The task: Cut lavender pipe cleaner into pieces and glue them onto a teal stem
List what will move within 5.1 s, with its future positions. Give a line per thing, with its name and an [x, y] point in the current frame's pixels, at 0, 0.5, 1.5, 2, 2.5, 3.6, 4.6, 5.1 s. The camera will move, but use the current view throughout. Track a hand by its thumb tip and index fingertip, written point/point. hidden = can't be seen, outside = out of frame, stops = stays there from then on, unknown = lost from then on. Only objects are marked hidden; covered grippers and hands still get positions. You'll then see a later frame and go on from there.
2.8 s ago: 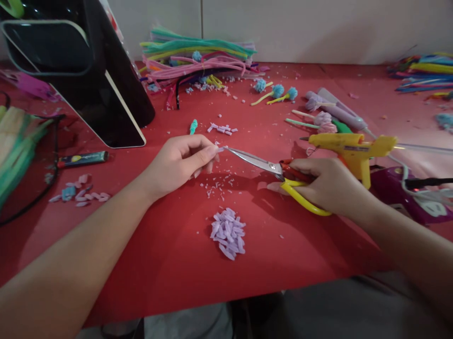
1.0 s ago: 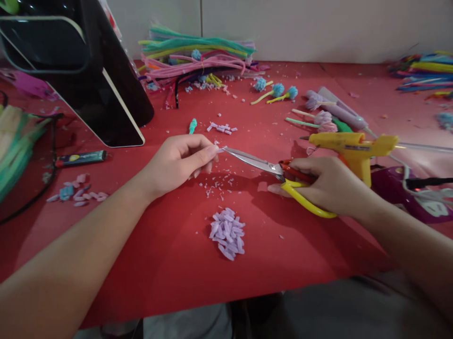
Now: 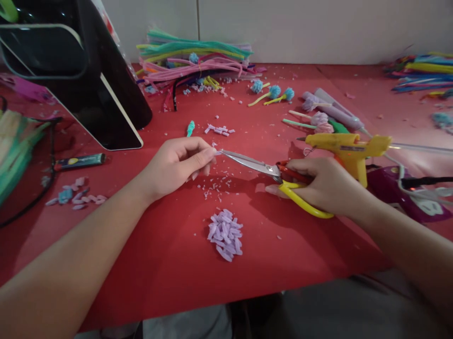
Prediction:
yellow and red handled scissors: [279, 173] [279, 173] [279, 171] [277, 172] [277, 172] [284, 162] [289, 175] [287, 176]
short lavender pipe cleaner piece: hidden hidden hidden hidden hidden hidden [198, 125] [201, 116]
left hand: [216, 152]/[210, 167] [215, 152]/[210, 167] [209, 147]/[204, 168] [214, 147]/[210, 167] [213, 147]/[211, 168] [216, 178]/[201, 188] [194, 123]/[195, 125] [202, 108]/[200, 99]
right hand: [265, 191]/[301, 185] [266, 191]/[301, 185] [266, 191]/[301, 184] [263, 192]/[298, 185] [263, 189]/[298, 184] [268, 182]/[303, 180] [280, 189]/[308, 190] [278, 191]/[303, 190]

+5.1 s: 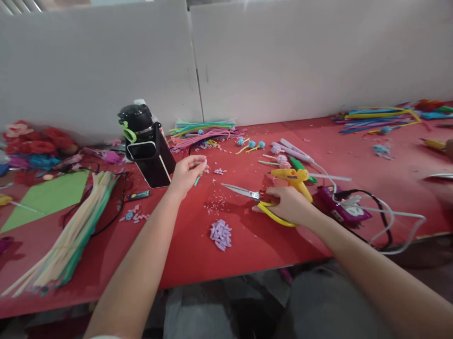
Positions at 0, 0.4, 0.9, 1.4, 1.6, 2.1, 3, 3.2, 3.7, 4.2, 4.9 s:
short lavender pipe cleaner piece: [207, 168] [209, 169] [210, 171] [214, 172] [215, 173] [215, 176] [215, 173] [215, 175] [215, 176] [216, 178] [210, 184]
left hand: [207, 165]/[206, 160] [208, 168]/[209, 166] [210, 170]/[208, 172] [213, 171]/[211, 177] [214, 174]/[212, 181] [214, 176]/[211, 183] [214, 173]/[211, 181] [213, 175]/[209, 185] [214, 177]/[208, 187] [215, 177]/[210, 187] [210, 181]/[206, 191]
right hand: [254, 206]/[272, 205] [253, 202]/[277, 203] [249, 203]/[273, 203] [249, 201]/[264, 199] [250, 201]/[266, 199] [252, 201]/[265, 201] [255, 196]/[267, 194] [260, 196]/[267, 190] [262, 195]/[269, 194] [258, 196]/[269, 195] [256, 205]/[273, 204]

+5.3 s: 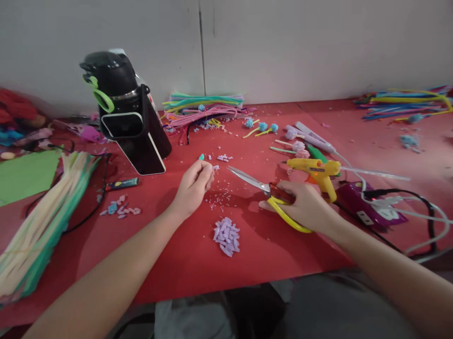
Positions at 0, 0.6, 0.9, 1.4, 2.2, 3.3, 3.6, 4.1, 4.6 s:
yellow and red handled scissors: [270, 190] [262, 187] stops
short lavender pipe cleaner piece: [215, 168] [219, 162] [220, 164] [221, 163] [220, 160] [214, 169] stops
left hand: [213, 165]/[210, 177] [216, 161]/[213, 173] [218, 162]/[216, 173] [221, 164]/[219, 175] [220, 160]/[219, 172] [213, 165]/[208, 179] stops
right hand: [258, 204]/[288, 203] [249, 200]/[279, 201] [248, 200]/[281, 201] [248, 198]/[280, 201] [263, 196]/[272, 198] [251, 197]/[278, 196] stops

